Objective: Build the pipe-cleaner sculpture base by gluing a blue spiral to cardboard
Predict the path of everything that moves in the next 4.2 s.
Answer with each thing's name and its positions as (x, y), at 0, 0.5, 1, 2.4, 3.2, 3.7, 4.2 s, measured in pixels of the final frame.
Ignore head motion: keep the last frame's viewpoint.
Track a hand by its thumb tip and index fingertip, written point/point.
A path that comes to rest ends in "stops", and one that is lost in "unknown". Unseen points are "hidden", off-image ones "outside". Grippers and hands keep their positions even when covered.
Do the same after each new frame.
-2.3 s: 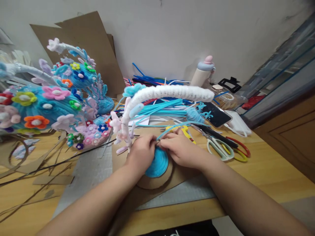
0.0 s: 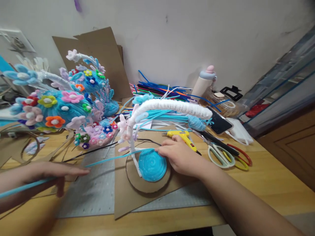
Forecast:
white pipe-cleaner arch on round cardboard base with blue spiral: (152, 167) (152, 166) (152, 166) (142, 164) (138, 164) stops
long light-blue pipe cleaner: (89, 167) (84, 163) (108, 138) stops
right hand: (166, 155)/(160, 159) (167, 155)/(159, 156) (166, 147)/(164, 143) (164, 191)/(147, 176) (143, 211)/(137, 170) stops

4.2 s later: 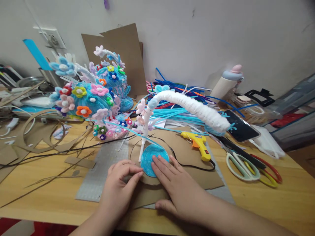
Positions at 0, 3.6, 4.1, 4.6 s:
right hand: (156, 206)/(150, 165) (174, 158)/(171, 161) (172, 154)/(169, 154) (166, 153)/(165, 155)

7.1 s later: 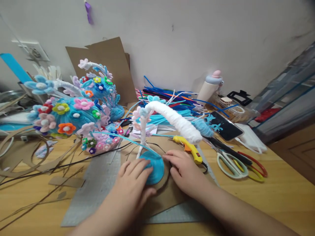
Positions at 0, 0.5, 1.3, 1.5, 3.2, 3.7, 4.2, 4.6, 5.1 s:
long light-blue pipe cleaner: (129, 140) (104, 166) (99, 179) (97, 180) (96, 178) (96, 178) (95, 179) (89, 153) (100, 142)
yellow hot glue gun: (190, 147) (190, 147) hidden hidden (178, 145) (180, 146) (180, 142) stops
left hand: (151, 186)/(156, 170) (151, 167)/(156, 162) (149, 171)/(158, 162) (149, 172)/(159, 163) (149, 172)/(159, 162) (149, 172)/(159, 162) (148, 172)/(159, 163) (147, 154)/(152, 152) (144, 146)/(148, 148)

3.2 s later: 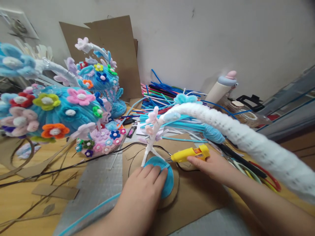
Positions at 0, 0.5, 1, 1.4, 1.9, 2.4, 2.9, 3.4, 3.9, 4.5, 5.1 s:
white pipe-cleaner arch on round cardboard base with blue spiral: (166, 180) (166, 180) (166, 180) (161, 180) (160, 179) (159, 180) (162, 181) stops
long light-blue pipe cleaner: (96, 208) (97, 209) (96, 210) (87, 172) (102, 151) (101, 153) (106, 143) stops
yellow hot glue gun: (193, 154) (195, 155) (193, 149) (191, 145) (195, 149) stops
left hand: (157, 184)/(169, 172) (156, 183)/(168, 172) (156, 183)/(168, 172) (156, 163)/(162, 160) (153, 153)/(157, 155) (152, 153)/(157, 155) (157, 162)/(162, 161) (163, 169)/(165, 164) (163, 170)/(165, 163) (154, 168)/(163, 159) (155, 168)/(163, 159)

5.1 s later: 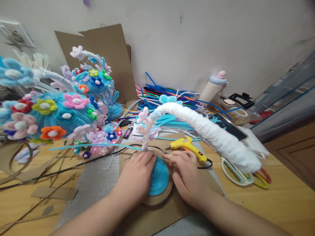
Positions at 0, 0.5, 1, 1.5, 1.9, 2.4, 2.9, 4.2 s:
long light-blue pipe cleaner: (104, 144) (104, 144) (105, 144) (104, 144) (104, 144) (104, 145) (103, 145) (117, 137)
left hand: (151, 167)/(159, 158) (151, 167)/(159, 159) (151, 167)/(159, 159) (150, 167)/(159, 159) (151, 166)/(160, 160) (152, 166)/(160, 160) (148, 161)/(155, 152) (150, 159)/(157, 158)
right hand: (175, 170)/(166, 165) (173, 173)/(161, 167) (177, 171)/(166, 164) (173, 164)/(167, 159) (165, 162)/(165, 162) (165, 162)/(163, 162) (169, 165)/(166, 164) (167, 169)/(166, 166)

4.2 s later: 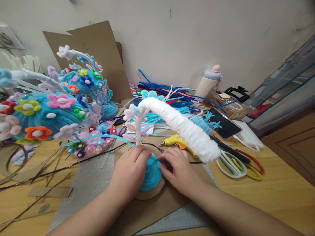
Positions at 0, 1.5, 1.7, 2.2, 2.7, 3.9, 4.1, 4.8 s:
long light-blue pipe cleaner: (108, 136) (121, 142) stops
left hand: (142, 156)/(149, 155) (145, 170)/(155, 159) (146, 169)/(155, 159) (147, 166)/(155, 158) (146, 162)/(155, 156) (146, 168)/(156, 161) (145, 168)/(156, 160) (147, 168)/(155, 158)
right hand: (160, 165)/(159, 163) (160, 165)/(158, 164) (161, 165)/(158, 165) (160, 166)/(158, 165) (160, 166)/(158, 165) (159, 158)/(160, 161) (159, 159)/(160, 161) (156, 157)/(158, 158)

